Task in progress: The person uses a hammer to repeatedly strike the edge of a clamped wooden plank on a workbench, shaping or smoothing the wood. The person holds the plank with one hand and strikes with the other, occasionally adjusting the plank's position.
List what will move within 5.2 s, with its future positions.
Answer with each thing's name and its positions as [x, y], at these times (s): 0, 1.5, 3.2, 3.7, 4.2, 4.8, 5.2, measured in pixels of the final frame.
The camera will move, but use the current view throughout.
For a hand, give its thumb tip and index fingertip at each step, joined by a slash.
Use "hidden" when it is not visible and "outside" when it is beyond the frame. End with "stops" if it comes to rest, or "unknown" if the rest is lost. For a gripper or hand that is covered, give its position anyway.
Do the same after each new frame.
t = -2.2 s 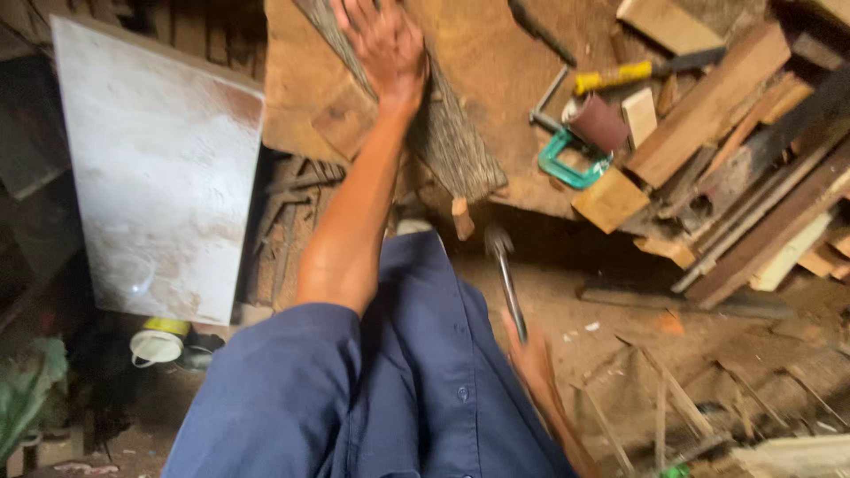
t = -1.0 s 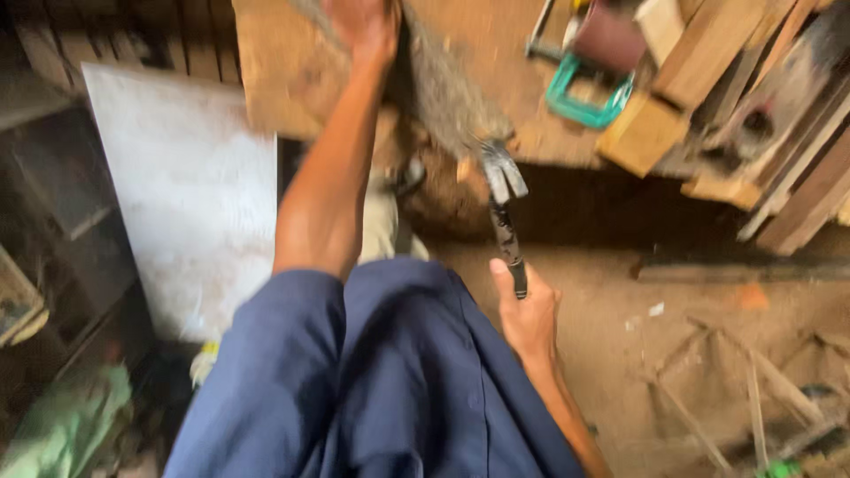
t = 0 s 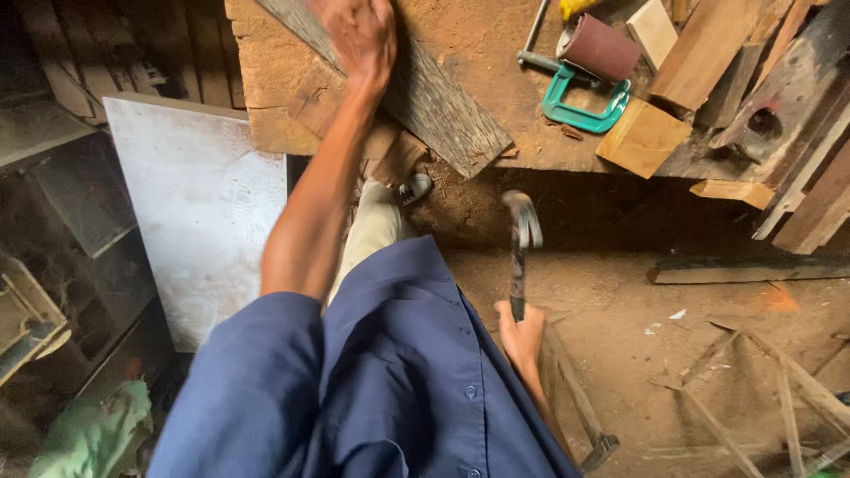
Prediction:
claw hammer: [519, 255] [501, 265] [459, 214] [449, 220] [471, 222] [426, 265] [400, 258]
weathered gray wooden plank: hidden [401, 21] hidden hidden hidden outside [370, 0]
right hand: [503, 304]/[505, 320] [478, 297]/[476, 315] [451, 235]/[450, 248] [452, 235]/[447, 242] [450, 246]/[448, 261] [383, 283]/[374, 290] [357, 280]/[351, 289]

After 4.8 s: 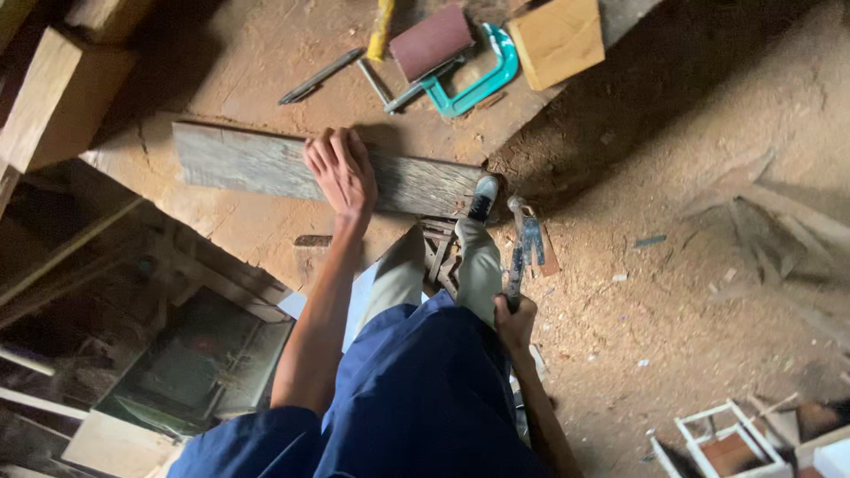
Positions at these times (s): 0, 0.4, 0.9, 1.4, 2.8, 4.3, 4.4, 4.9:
claw hammer: [519, 258] [499, 266] [484, 259] [490, 267] [479, 269] [500, 250] [530, 265] [576, 319]
left hand: [355, 137]/[345, 129] [401, 165]/[394, 145] [414, 167]/[404, 154] [416, 166]/[406, 156] [418, 174]/[407, 161] [418, 165]/[405, 154] stops
right hand: [498, 296]/[497, 304] [481, 307]/[483, 314] [467, 292]/[473, 297] [465, 292]/[469, 296] [469, 305]/[472, 311] [482, 299]/[487, 315] [490, 302]/[498, 319] [487, 305]/[494, 307]

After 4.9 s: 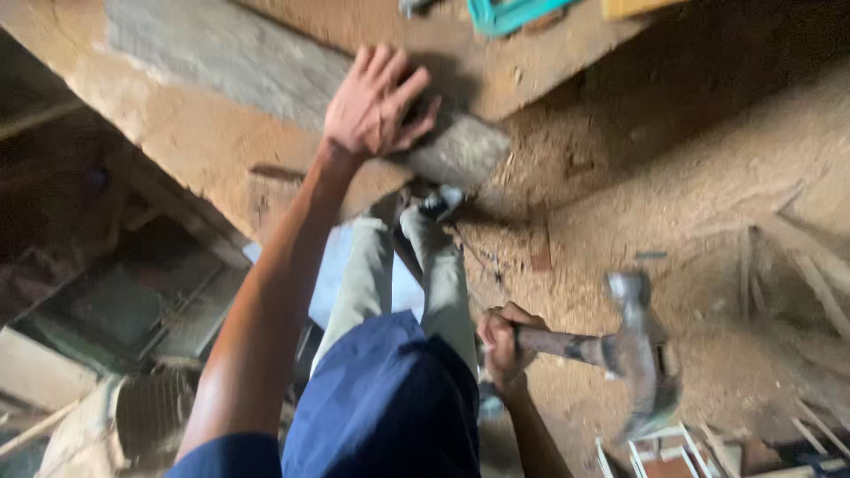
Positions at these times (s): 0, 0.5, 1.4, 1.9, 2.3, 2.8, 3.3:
claw hammer: [591, 349] [589, 294] [578, 301] [578, 225] [548, 225] [560, 211] [558, 203]
right hand: [482, 309]/[490, 313] [486, 295]/[490, 304] [489, 319]/[489, 336] [501, 311]/[505, 334] [523, 293]/[526, 312] [526, 265]/[530, 272] [566, 243]/[567, 297]

